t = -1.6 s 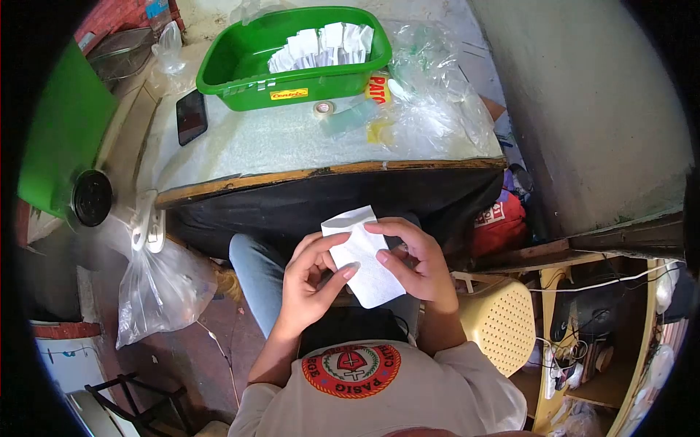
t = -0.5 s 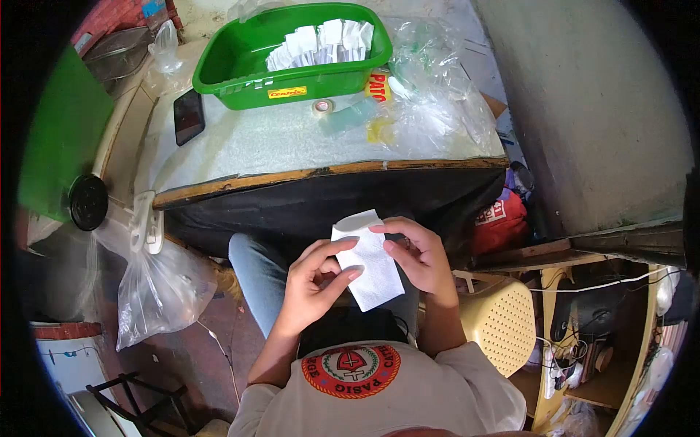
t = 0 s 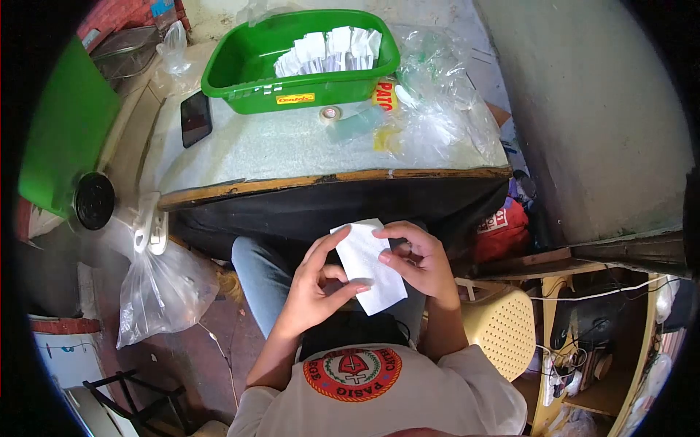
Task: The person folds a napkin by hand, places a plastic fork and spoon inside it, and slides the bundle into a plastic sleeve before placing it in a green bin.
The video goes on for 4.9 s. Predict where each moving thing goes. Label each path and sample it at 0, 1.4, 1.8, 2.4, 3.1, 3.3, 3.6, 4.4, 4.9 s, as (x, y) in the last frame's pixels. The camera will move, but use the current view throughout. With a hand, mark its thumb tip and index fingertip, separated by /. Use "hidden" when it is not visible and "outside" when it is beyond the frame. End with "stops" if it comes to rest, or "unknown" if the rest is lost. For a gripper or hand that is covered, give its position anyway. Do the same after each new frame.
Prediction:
white paper napkin: (369, 265) (373, 264) (370, 260) (379, 255) (371, 263) (372, 266) (370, 269) (371, 240) (349, 234)
left hand: (363, 285)/(345, 230) (360, 290)/(354, 239) (358, 296)/(350, 239) (357, 295)/(367, 272) (352, 278)/(357, 259) (353, 280)/(353, 249) (351, 283)/(342, 234) (349, 260)/(359, 244) (321, 243)/(339, 231)
right hand: (384, 257)/(377, 236) (387, 252)/(380, 231) (383, 248)/(377, 226) (390, 244)/(387, 222) (383, 253)/(375, 231) (384, 255)/(377, 234) (383, 258)/(375, 237) (383, 234)/(388, 212) (380, 229)/(387, 210)

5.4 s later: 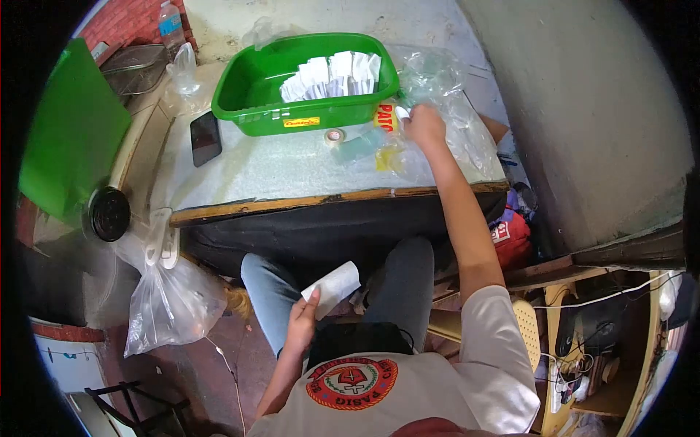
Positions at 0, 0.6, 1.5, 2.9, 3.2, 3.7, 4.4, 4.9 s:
white paper napkin: (331, 288) (330, 284) (350, 242) (359, 259) (359, 261) (353, 249) (355, 249) (363, 258)
white plastic spoon: (402, 114) (410, 92) (344, 261) (353, 273) (358, 270) hidden hidden hidden
left hand: (313, 290)/(326, 289) (315, 285)/(328, 285) (315, 253)/(336, 241) (338, 286)/(339, 279) (344, 272)/(340, 266) (340, 260)/(335, 254) (339, 252)/(334, 247) (331, 262)/(326, 257)
right hand: (405, 118)/(411, 116) (403, 100)/(408, 95) (358, 268)/(367, 240) (367, 277)/(362, 265) (367, 275)/(364, 261) (366, 277)/(363, 263) (362, 273)/(356, 249) (367, 272)/(358, 250)

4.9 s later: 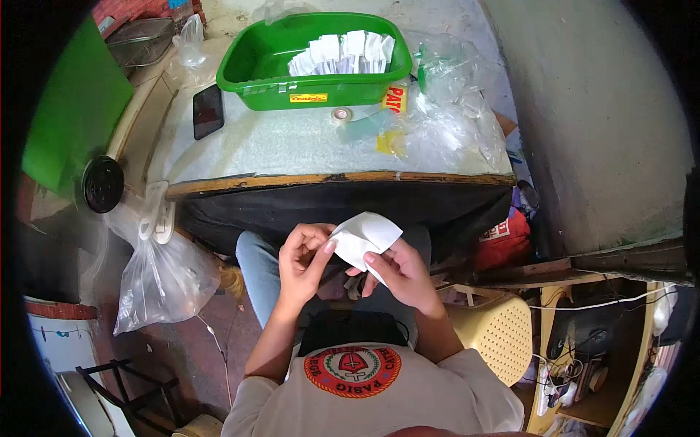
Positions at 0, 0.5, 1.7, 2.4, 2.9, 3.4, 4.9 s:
white paper napkin: (364, 240) (366, 237) (365, 240) (360, 238) (363, 237) (357, 239) (321, 233)
left hand: (331, 243)/(326, 237) (338, 246)/(334, 228) (336, 232)/(334, 216) (341, 235)/(333, 216) (341, 240)/(354, 227) (337, 235)/(350, 231) (301, 231)/(316, 227)
right hand: (368, 256)/(360, 232) (367, 259)/(363, 241) (362, 255)/(356, 241) (361, 250)/(354, 240) (361, 250)/(356, 245) (355, 252)/(350, 243) (357, 246)/(352, 238)

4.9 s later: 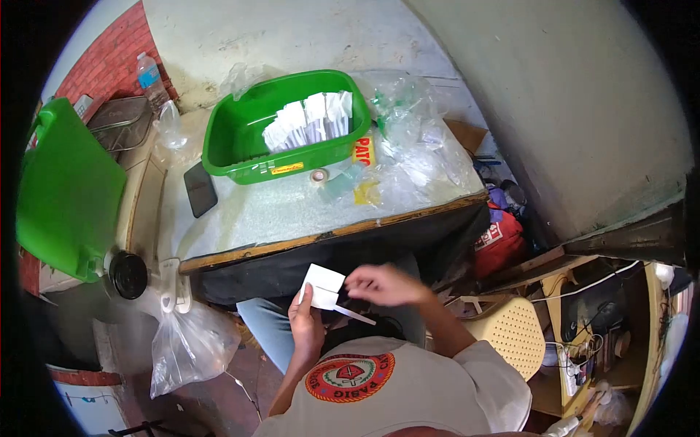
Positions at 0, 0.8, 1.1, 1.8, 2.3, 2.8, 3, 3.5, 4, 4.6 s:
white paper napkin: (322, 286) (312, 290) (314, 290) (315, 287) (323, 258) (317, 248) (317, 246) (315, 245) (321, 250) (321, 248)
white plastic spoon: (345, 311) (333, 313) (335, 313) (335, 310) (342, 286) (334, 275) stops
white plastic fork: hidden hidden hidden (464, 146) (349, 248) (328, 265) (325, 266) stops
left hand: (305, 287)/(317, 282) (295, 291)/(304, 285) (298, 290)/(307, 286) (299, 287)/(309, 284) (306, 259)/(318, 253) (299, 253)/(309, 244) stops
right hand: (353, 291)/(349, 285) (451, 162)/(454, 160) (458, 148)/(461, 144) (480, 153)/(478, 147) (378, 263)/(378, 261) (354, 277)/(343, 262) (354, 277)/(345, 265) (349, 282)/(341, 268) stops

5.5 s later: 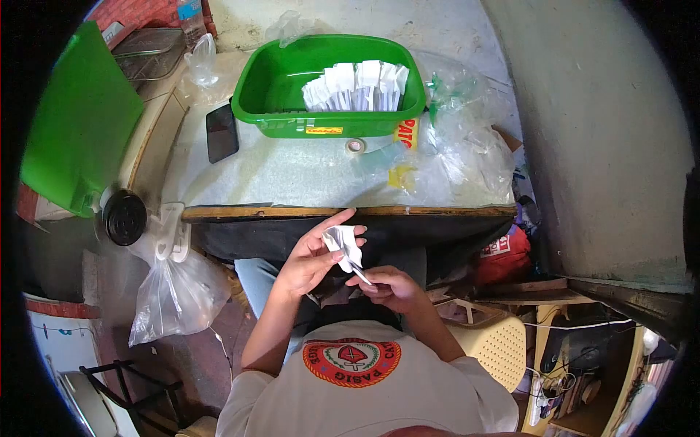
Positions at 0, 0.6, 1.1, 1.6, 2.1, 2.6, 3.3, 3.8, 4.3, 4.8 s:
white paper napkin: (343, 245) (341, 241) (341, 248) (340, 235) (333, 232) (338, 239) (337, 239) (351, 270) (357, 266) (366, 249)
white plastic spoon: (357, 272) (354, 264) (353, 281) (352, 262) (351, 263) (354, 273) (352, 274) (334, 302) (325, 304) (341, 262)
white plastic fork: (358, 270) (356, 263) (356, 281) (355, 262) (355, 264) (361, 277) (358, 276) (341, 300) (341, 305) hidden
left hand: (345, 256)/(351, 212) (343, 238)/(346, 203) (354, 269)/(374, 229) (361, 224)/(373, 218) (349, 216)/(367, 211) (351, 223)/(369, 218) (353, 222)/(370, 219) (360, 266)/(382, 246) (370, 269)/(383, 236) (368, 271)/(357, 221)
right hand: (367, 274)/(347, 281) (363, 270)/(349, 269) (360, 283)/(352, 300) (365, 273)/(348, 278) (360, 267)/(355, 259) (362, 259)/(353, 252) (374, 267)/(358, 261) (367, 271)/(349, 259) (370, 269)/(367, 261) (386, 242)/(389, 235)

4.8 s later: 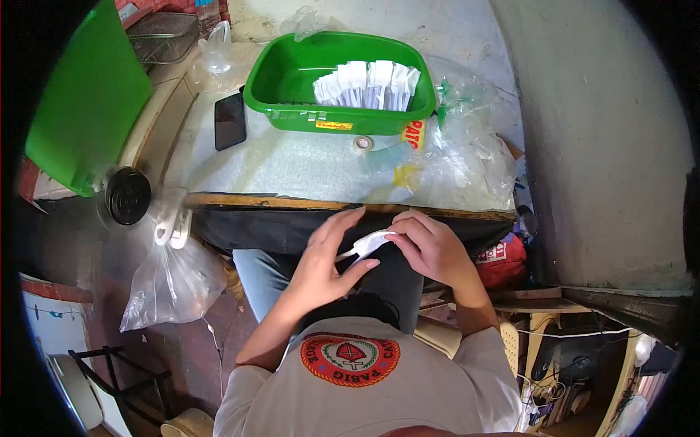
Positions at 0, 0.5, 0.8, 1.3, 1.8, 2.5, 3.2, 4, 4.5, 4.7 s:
white paper napkin: (372, 243) (369, 251) (369, 252) (369, 250) (378, 257) (411, 247) (422, 258) (420, 250) (432, 244) (422, 229)
white plastic spoon: (347, 255) hidden hidden hidden hidden (384, 263) (396, 270) (391, 265) (401, 256) (393, 243)
white plastic fork: hidden hidden hidden hidden hidden (385, 275) (399, 280) (393, 275) (403, 266) (394, 255)
left hand: (372, 264)/(365, 214) (370, 261)/(370, 240) (372, 255)/(375, 238) (363, 252)/(369, 239) (369, 257)/(378, 245) (379, 258)/(384, 254) (374, 178)/(376, 167) (373, 166)/(372, 162) (382, 150)/(374, 149) (388, 154)/(377, 155)
right hand: (393, 237)/(396, 230) (387, 251)/(390, 242) (386, 256)/(387, 245) (379, 257)/(384, 231) (374, 258)/(369, 241) (413, 240)/(405, 237) (423, 252)/(414, 248) (426, 245)/(414, 240) (440, 238)/(428, 230) (429, 224)/(419, 215)

